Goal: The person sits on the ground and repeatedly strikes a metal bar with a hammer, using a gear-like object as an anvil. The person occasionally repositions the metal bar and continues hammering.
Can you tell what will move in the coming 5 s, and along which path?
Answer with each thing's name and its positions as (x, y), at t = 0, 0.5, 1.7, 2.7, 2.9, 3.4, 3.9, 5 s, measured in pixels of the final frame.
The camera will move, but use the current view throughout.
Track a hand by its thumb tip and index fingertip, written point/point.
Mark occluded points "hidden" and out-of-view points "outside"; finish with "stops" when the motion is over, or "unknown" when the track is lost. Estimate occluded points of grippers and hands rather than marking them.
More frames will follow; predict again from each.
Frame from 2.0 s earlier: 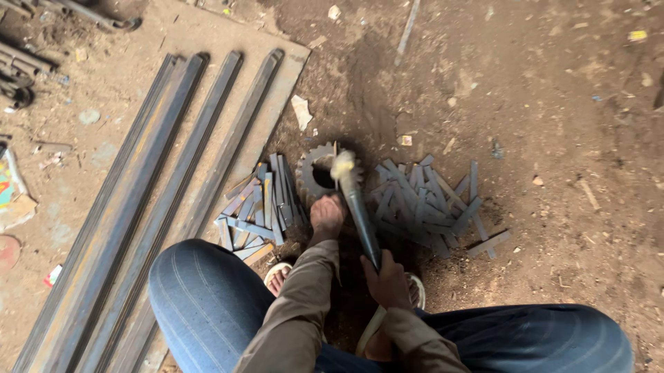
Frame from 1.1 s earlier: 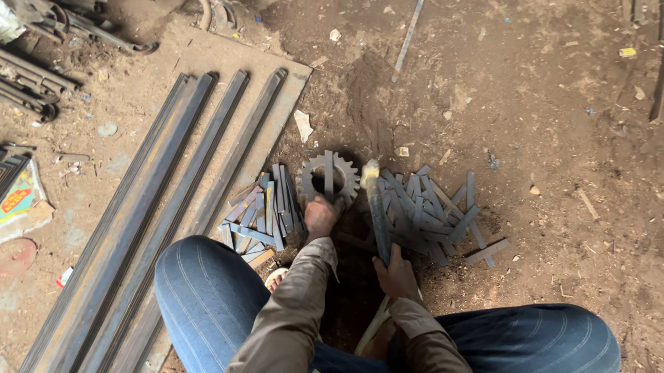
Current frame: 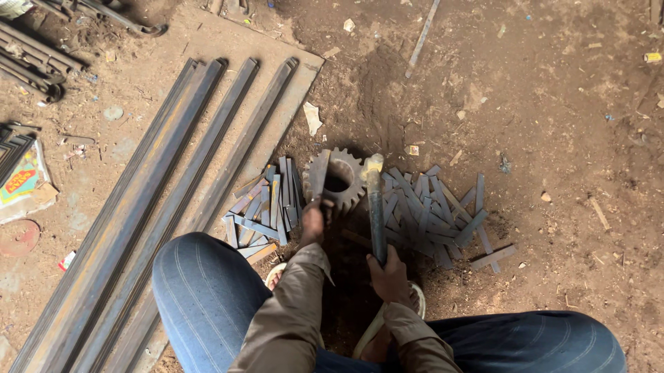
ball-peen hammer with dark handle: (377, 210) (396, 194) (370, 202) (375, 213) (378, 213) (409, 198) (379, 203) (369, 217)
short flat steel strip: (321, 176) (321, 181) (319, 179) (337, 171) (341, 170) (341, 169) (338, 165) (280, 215)
left hand: (319, 196)/(331, 206) (319, 200)/(321, 210) (321, 202)/(317, 205) (340, 170)/(335, 179) (346, 183)/(341, 183) (338, 201)/(334, 202) (336, 192)/(333, 200) (283, 237)/(277, 239)
right hand: (368, 255)/(375, 251) (369, 252)/(375, 244) (380, 251)/(383, 245) (382, 257)/(394, 262) (381, 255)/(392, 263) (378, 252)/(387, 249) (377, 248)/(391, 248) (373, 266)/(382, 237)

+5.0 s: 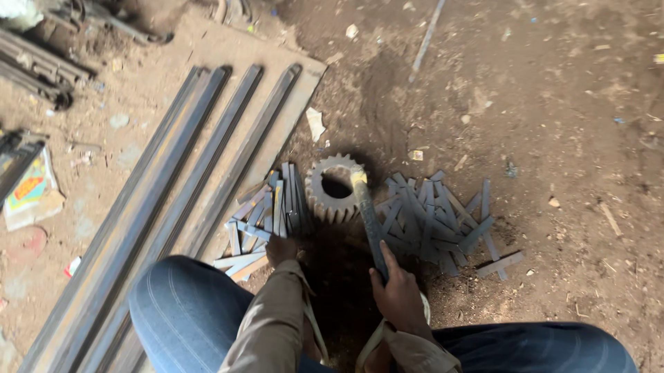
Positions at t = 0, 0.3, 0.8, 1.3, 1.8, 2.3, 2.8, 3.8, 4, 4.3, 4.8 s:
ball-peen hammer with dark handle: (369, 221) (373, 216) (371, 216) (375, 218) (381, 222) (385, 223) (380, 217) (372, 205) (368, 195) (386, 204) (383, 212)
short flat steel strip: hidden hidden hidden (299, 185) (334, 176) (341, 175) (347, 173) (345, 172) (349, 173) (346, 169) (345, 175)
left hand: (286, 237)/(280, 239) (287, 240)/(286, 247) (289, 238)/(290, 242) (308, 189)/(300, 195) (334, 187)/(340, 201) (346, 184)/(342, 186) (342, 214)/(343, 195) (346, 214)/(344, 204) (347, 216)/(345, 210) (345, 211)/(344, 203) (342, 209)/(341, 201)
right hand: (372, 272)/(383, 242) (375, 265)/(387, 237) (375, 264)/(386, 237) (370, 266)/(388, 240) (375, 271)/(395, 251) (376, 273)/(392, 269) (375, 265)/(388, 258) (378, 257)/(389, 237) (373, 247)/(383, 227) (385, 248)/(396, 229) (385, 251)/(395, 233)

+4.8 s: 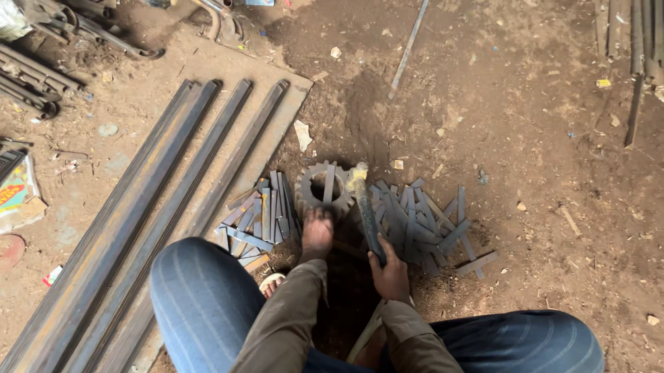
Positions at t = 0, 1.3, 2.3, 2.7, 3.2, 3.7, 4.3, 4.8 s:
short flat steel strip: (329, 185) (327, 186) (334, 190) (335, 179) (328, 152) (312, 173) (320, 191) (323, 184)
left hand: (328, 217)/(326, 211) (327, 202)/(325, 202) (337, 228)/(334, 217) (334, 194)/(322, 189) (323, 155)/(321, 152) (301, 176)/(295, 176) (309, 203)/(313, 207) (315, 197)/(318, 201)

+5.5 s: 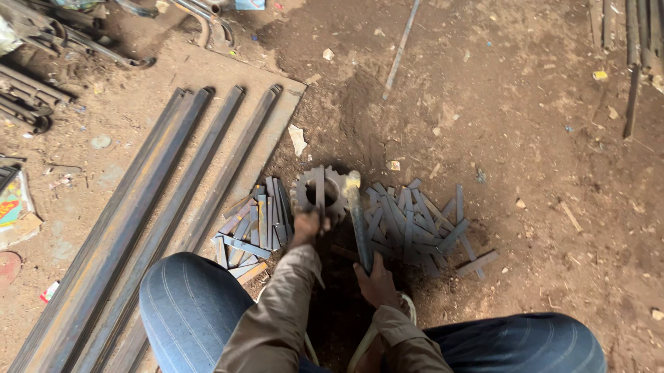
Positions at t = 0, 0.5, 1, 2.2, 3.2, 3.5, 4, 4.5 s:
ball-peen hammer with dark handle: (359, 223) (360, 201) (367, 213) (361, 217) stops
short flat steel strip: (320, 192) (321, 198) (323, 195) (312, 190) (306, 184) (313, 188) (321, 193) (328, 193)
left hand: (316, 204)/(323, 209) (322, 217)/(323, 230) (328, 219)/(319, 222) (313, 210)/(308, 218) (308, 186)/(314, 192) (315, 202)/(321, 196) (313, 193)/(323, 196) (322, 192)/(330, 202)
right hand: (358, 264)/(367, 255) (352, 252)/(359, 241) (364, 254)/(371, 252) (358, 259)/(370, 263) (356, 258)/(368, 263) (356, 260)/(369, 264) stops

